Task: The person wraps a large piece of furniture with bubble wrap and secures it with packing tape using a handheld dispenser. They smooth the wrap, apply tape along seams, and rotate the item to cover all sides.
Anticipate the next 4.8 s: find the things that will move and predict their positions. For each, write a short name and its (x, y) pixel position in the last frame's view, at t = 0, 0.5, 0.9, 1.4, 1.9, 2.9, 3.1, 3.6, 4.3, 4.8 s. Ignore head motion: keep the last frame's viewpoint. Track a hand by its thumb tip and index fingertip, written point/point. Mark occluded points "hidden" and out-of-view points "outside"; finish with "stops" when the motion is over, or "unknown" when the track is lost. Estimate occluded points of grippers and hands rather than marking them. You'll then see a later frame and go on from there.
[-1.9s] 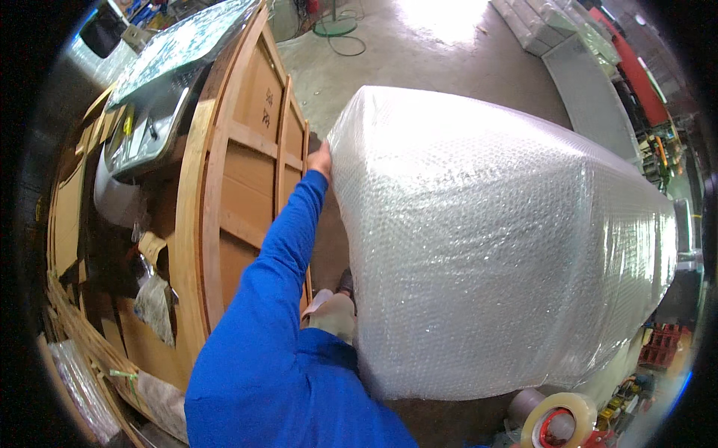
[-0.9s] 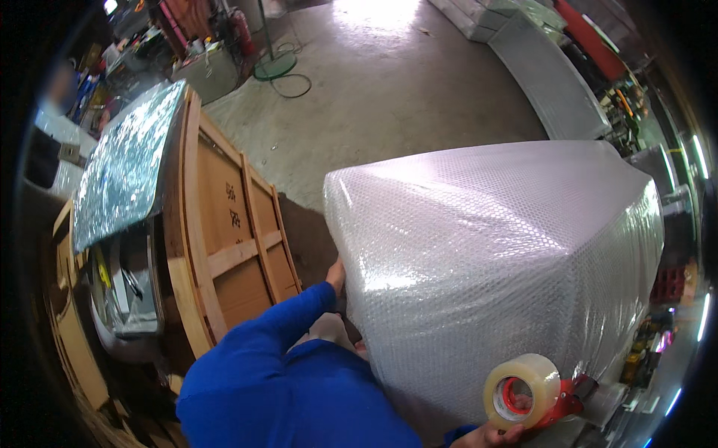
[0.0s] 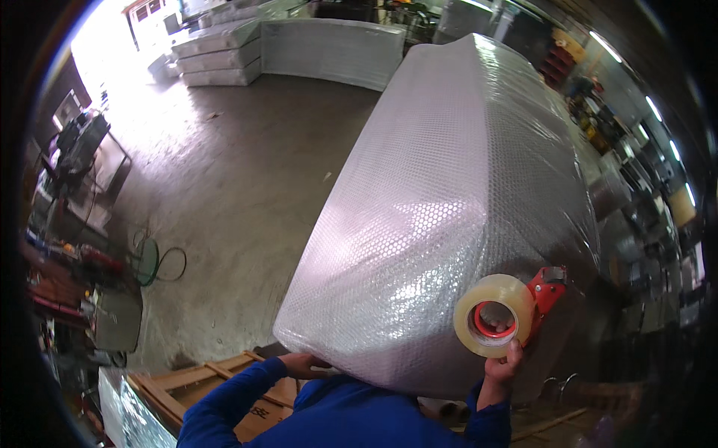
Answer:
red tape dispenser with clear tape roll: (510, 311) (489, 333) (370, 402) (321, 405) (333, 406) (376, 380) (378, 375) (390, 385) (375, 391) (368, 406)
left hand: (329, 374)/(331, 368) (343, 373)/(346, 367) (320, 374)/(324, 383) (302, 375)/(303, 376) (315, 379)/(311, 376) (332, 359)/(330, 351) (336, 379)/(353, 381) (344, 364)/(369, 360) (358, 353)/(381, 352) (345, 394)/(357, 390)
right hand: (506, 357)/(514, 331) (473, 362)/(493, 341) (349, 429)/(403, 404) (309, 418)/(320, 412) (320, 415)/(335, 404) (350, 394)/(366, 378) (361, 386)/(380, 379) (378, 386)/(387, 375) (370, 363)/(375, 365) (349, 408)/(370, 398)

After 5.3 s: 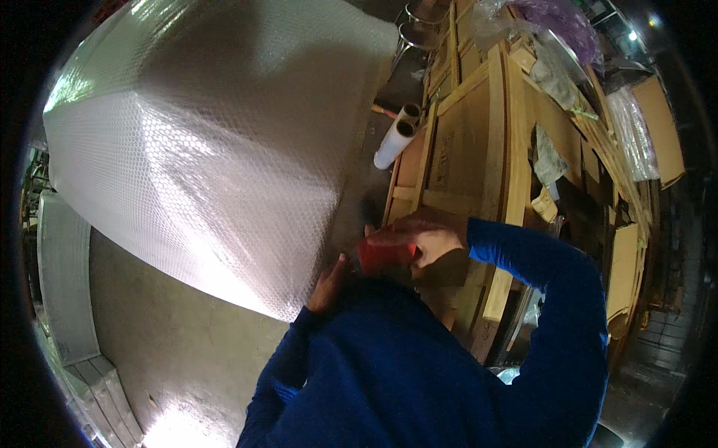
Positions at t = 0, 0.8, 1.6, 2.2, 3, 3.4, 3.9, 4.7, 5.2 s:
red tape dispenser with clear tape roll: (387, 252) (390, 179) (368, 170) (413, 144) (399, 136) (380, 142) (391, 152) (421, 107) (417, 96)
left hand: (344, 261)/(353, 264) (326, 174)/(326, 171) (360, 174)/(354, 165) (371, 171)/(377, 176) (349, 105)/(343, 103) (319, 94)/(323, 65) (356, 146)/(353, 142) (376, 114)/(375, 115) (353, 49)/(348, 46)
right hand: (414, 262)/(372, 241) (412, 203)/(387, 180) (368, 185)/(362, 168) (428, 173)/(410, 141) (417, 169)/(399, 125) (394, 165)/(373, 142) (386, 177)/(383, 170) (440, 141)/(411, 94) (427, 122)/(409, 89)

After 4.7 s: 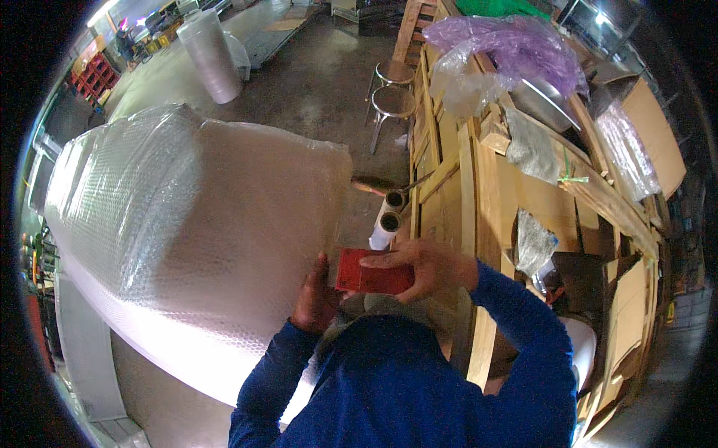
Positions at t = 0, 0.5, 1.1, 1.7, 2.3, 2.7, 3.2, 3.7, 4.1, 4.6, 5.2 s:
red tape dispenser with clear tape roll: (372, 272) (383, 218) (360, 231) (383, 225) (372, 163) (374, 178) (371, 205) (352, 235) (347, 249) (338, 350) (346, 403)
left hand: (337, 270)/(340, 259) (306, 188)/(301, 184) (360, 235)/(359, 221) (341, 246)/(333, 239) (339, 126)/(338, 152) (359, 149)/(356, 158) (362, 163)/(357, 161) (277, 172)/(277, 161) (346, 222)/(358, 194) (317, 348)/(320, 327) (314, 380)/(318, 364)
right hand: (396, 303)/(360, 262) (398, 242)/(373, 214) (372, 248)/(363, 233) (371, 238)/(375, 227) (371, 184)/(383, 147) (370, 208)/(387, 165) (373, 216)/(378, 197) (359, 228)/(346, 219) (361, 248)/(348, 234) (346, 353)/(330, 328) (346, 402)/(335, 390)

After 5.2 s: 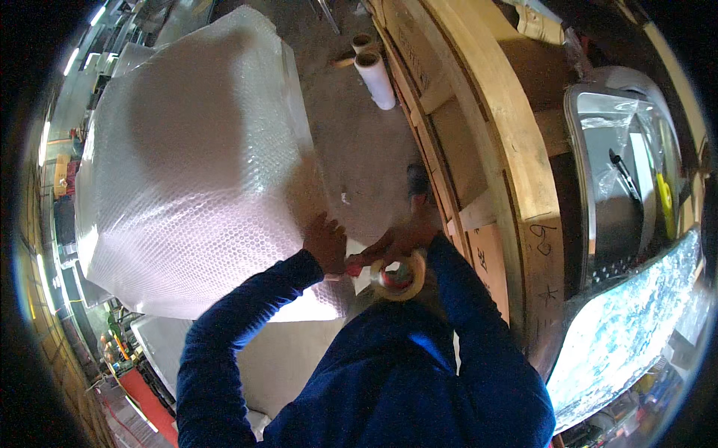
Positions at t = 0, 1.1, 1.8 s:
red tape dispenser with clear tape roll: (388, 267) (358, 116) (332, 81)
left hand: (342, 253)/(342, 231) (304, 93)/(307, 108) (319, 58)/(319, 69)
right hand: (385, 263)/(369, 255) (360, 156)/(375, 102) (332, 112)/(341, 65)

